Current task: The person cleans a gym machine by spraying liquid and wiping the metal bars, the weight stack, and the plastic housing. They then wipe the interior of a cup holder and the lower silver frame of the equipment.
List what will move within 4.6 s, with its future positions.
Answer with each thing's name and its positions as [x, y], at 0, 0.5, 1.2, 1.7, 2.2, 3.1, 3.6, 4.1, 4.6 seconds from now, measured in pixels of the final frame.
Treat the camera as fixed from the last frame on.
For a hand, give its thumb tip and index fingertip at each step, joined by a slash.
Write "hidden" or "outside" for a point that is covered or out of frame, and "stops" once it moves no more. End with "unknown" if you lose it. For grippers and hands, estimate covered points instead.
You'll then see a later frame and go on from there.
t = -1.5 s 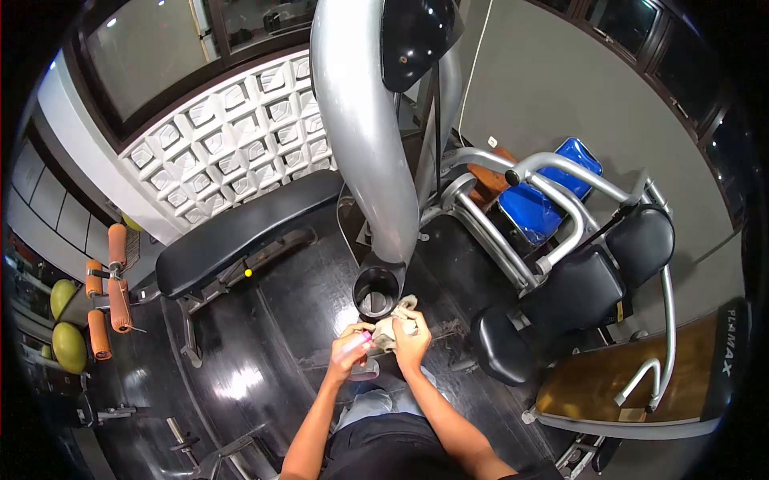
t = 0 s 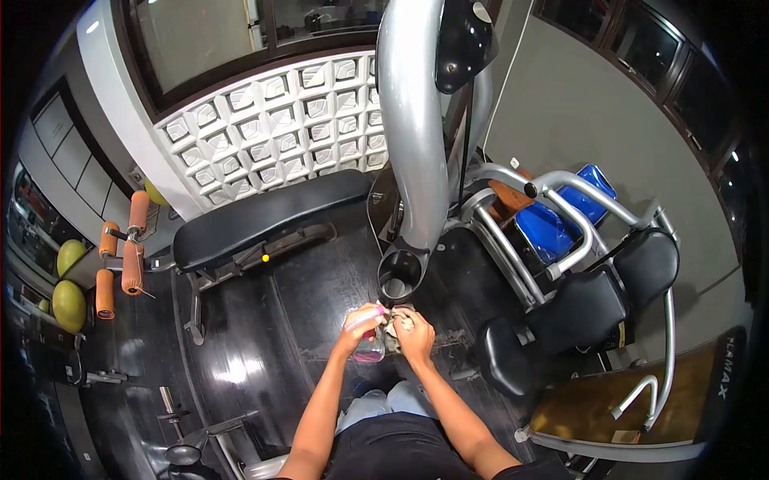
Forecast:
clear spray bottle with pink nozzle: [368, 335] [370, 331] [363, 333] [355, 320] [352, 314] [334, 302] [376, 275] [371, 260] [379, 250]
beige cleaning cloth: [395, 326] [392, 329] [403, 338] [399, 340] [374, 338] [382, 340] [417, 324] [427, 289] [386, 290]
left hand: [378, 316]/[385, 310] [380, 315]/[385, 309] [374, 312]/[383, 309] [373, 313]/[387, 311] [370, 314]/[387, 311] [352, 297]/[355, 302] [393, 273]/[384, 273] [388, 260]/[381, 261] [395, 258]/[390, 250]
right hand: [396, 315]/[399, 307] [392, 312]/[393, 304] [401, 315]/[401, 308] [395, 317]/[400, 315] [397, 323]/[395, 321] [403, 325]/[393, 319] [439, 309]/[434, 300] [430, 287]/[438, 280] [412, 287]/[407, 278]

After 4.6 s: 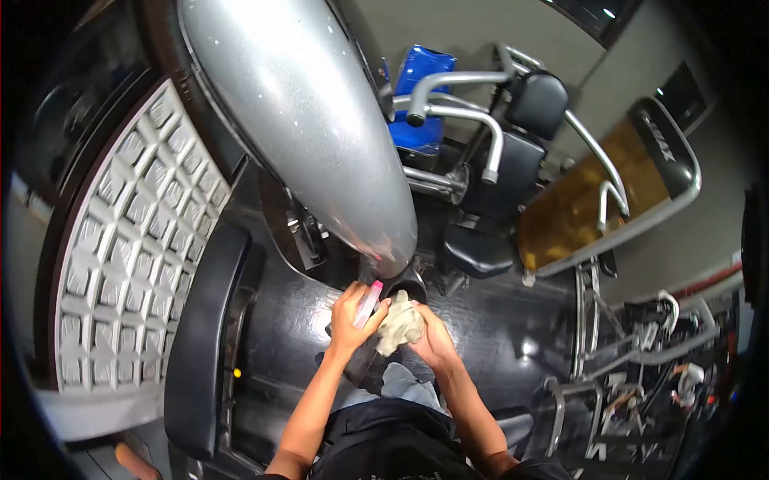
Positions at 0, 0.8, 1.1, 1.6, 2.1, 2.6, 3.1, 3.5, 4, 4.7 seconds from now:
beige cleaning cloth: [399, 323] [399, 309] [421, 317] [397, 315] [430, 306] [438, 310] [447, 309] [410, 339] [402, 330] [409, 319]
right hand: [417, 301]/[400, 295] [422, 296]/[406, 287] [428, 295]/[420, 290] [412, 286]/[397, 290] [428, 293]/[427, 276] [403, 316]/[410, 311] [408, 321]/[407, 313] [396, 310]/[399, 305] [392, 304]/[395, 305] [421, 292]/[411, 281]

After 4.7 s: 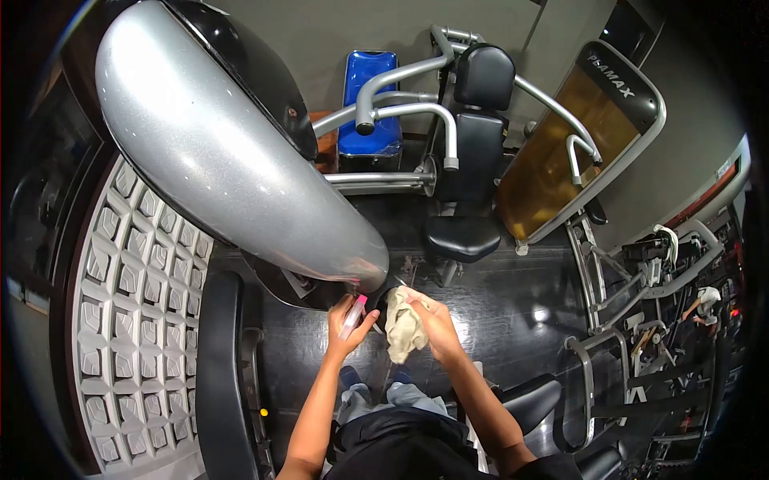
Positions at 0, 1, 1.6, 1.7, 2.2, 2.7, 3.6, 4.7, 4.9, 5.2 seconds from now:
clear spray bottle with pink nozzle: [352, 318] [324, 334] [326, 333] [331, 333] [336, 345] [326, 368] [294, 325] [315, 339] [319, 343] [318, 348]
beige cleaning cloth: [404, 324] [374, 314] [394, 332] [408, 340] [378, 326] [393, 365] [354, 329] [359, 344] [364, 346] [368, 351]
left hand: [377, 308]/[362, 311] [338, 322]/[334, 325] [341, 323]/[338, 326] [346, 325]/[344, 327] [352, 338]/[349, 341] [342, 354]/[340, 358] [314, 316]/[309, 321] [335, 330]/[332, 334] [339, 333]/[335, 337] [337, 338]/[335, 341]
right hand: [408, 296]/[397, 288] [373, 324]/[369, 313] [389, 338]/[385, 330] [402, 347]/[398, 339] [374, 336]/[370, 324] [396, 348]/[406, 334] [379, 316]/[364, 305] [377, 328]/[369, 325] [380, 333]/[375, 329] [382, 335]/[378, 332]

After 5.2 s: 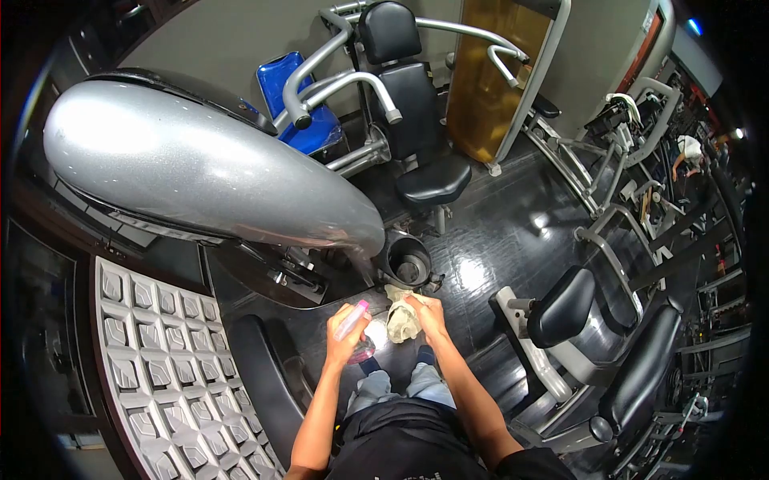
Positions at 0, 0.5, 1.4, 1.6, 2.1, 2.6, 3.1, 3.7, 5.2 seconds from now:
clear spray bottle with pink nozzle: [356, 332] [364, 333] [379, 329] [385, 326] [381, 326] [362, 342] [354, 326] [318, 314] [300, 322]
beige cleaning cloth: [401, 316] [414, 313] [424, 316] [432, 324] [423, 319] [395, 323] [388, 315] [361, 283] [333, 266]
left hand: [368, 314]/[367, 319] [378, 316]/[376, 321] [392, 312]/[393, 314] [399, 310]/[400, 311] [394, 309]/[394, 311] [365, 320]/[367, 321] [360, 299]/[361, 309] [332, 297]/[332, 299] [314, 315]/[317, 318]
right hand: [407, 294]/[402, 294] [423, 290]/[417, 292] [430, 291]/[434, 296] [439, 299]/[443, 304] [431, 297]/[434, 297] [407, 304]/[397, 298] [395, 312]/[391, 299] [371, 281]/[373, 275] [350, 260]/[344, 253]

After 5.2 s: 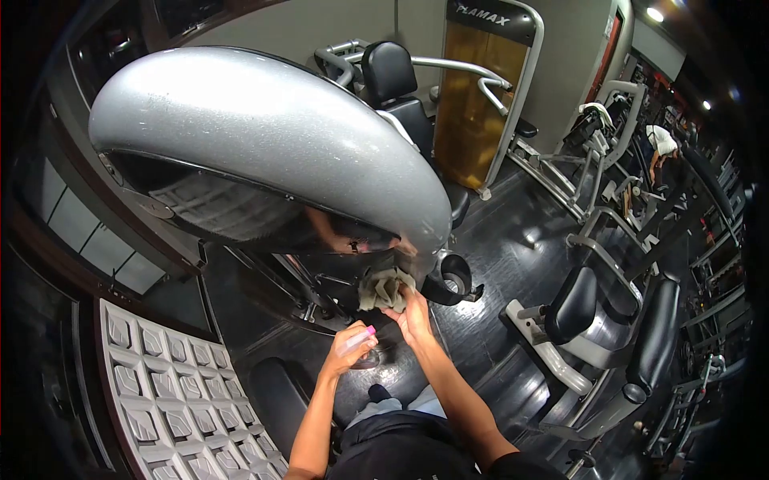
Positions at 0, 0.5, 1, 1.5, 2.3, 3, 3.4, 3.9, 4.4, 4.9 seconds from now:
clear spray bottle with pink nozzle: [361, 347] [354, 331] [366, 323] [370, 319] [354, 327] [360, 319] [365, 321] [374, 322] [391, 323] [390, 327]
beige cleaning cloth: [384, 289] [405, 296] [424, 293] [419, 294] [400, 281] [405, 283] [416, 282] [433, 278] [453, 255] [444, 269]
left hand: [375, 337]/[375, 341] [367, 314]/[367, 322] [377, 304]/[380, 312] [380, 301]/[380, 304] [364, 305]/[368, 315] [368, 298]/[372, 307] [373, 302]/[375, 306] [386, 303]/[385, 309] [405, 303]/[403, 310] [400, 307]/[400, 312]
right hand: [402, 281]/[392, 277] [418, 284]/[422, 283] [427, 277]/[442, 267] [412, 293]/[427, 279] [392, 279]/[404, 261] [404, 283]/[407, 261] [415, 284]/[418, 268] [422, 278]/[435, 263] [437, 262]/[458, 236] [427, 275]/[444, 249]

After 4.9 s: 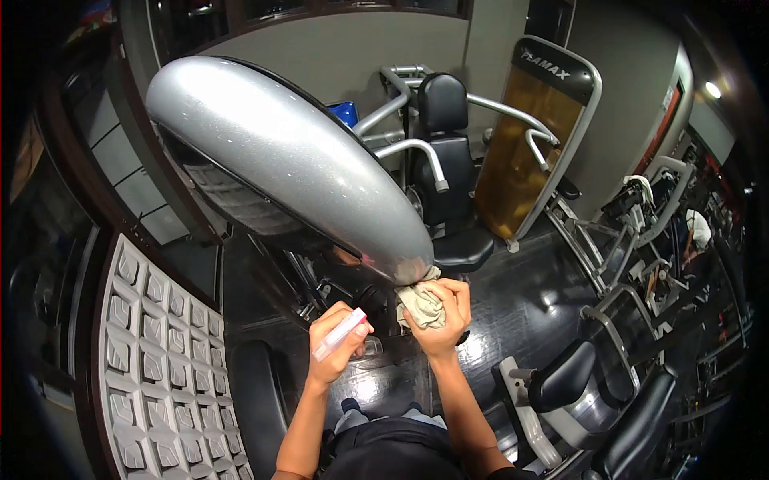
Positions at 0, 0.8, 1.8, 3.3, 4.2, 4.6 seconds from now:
clear spray bottle with pink nozzle: [351, 338] [338, 348] [301, 346] [254, 282] [264, 280] [261, 282]
beige cleaning cloth: [421, 302] [387, 295] [385, 309] [339, 237] [362, 264] [331, 259]
left hand: [363, 323]/[366, 329] [351, 333]/[356, 335] [315, 333]/[322, 337] [274, 261]/[284, 268] [274, 256]/[292, 261] [268, 252]/[292, 254]
right hand: [404, 304]/[425, 283] [382, 302]/[377, 273] [384, 304]/[395, 291] [323, 247]/[335, 208] [347, 268]/[359, 237] [326, 265]/[327, 231]

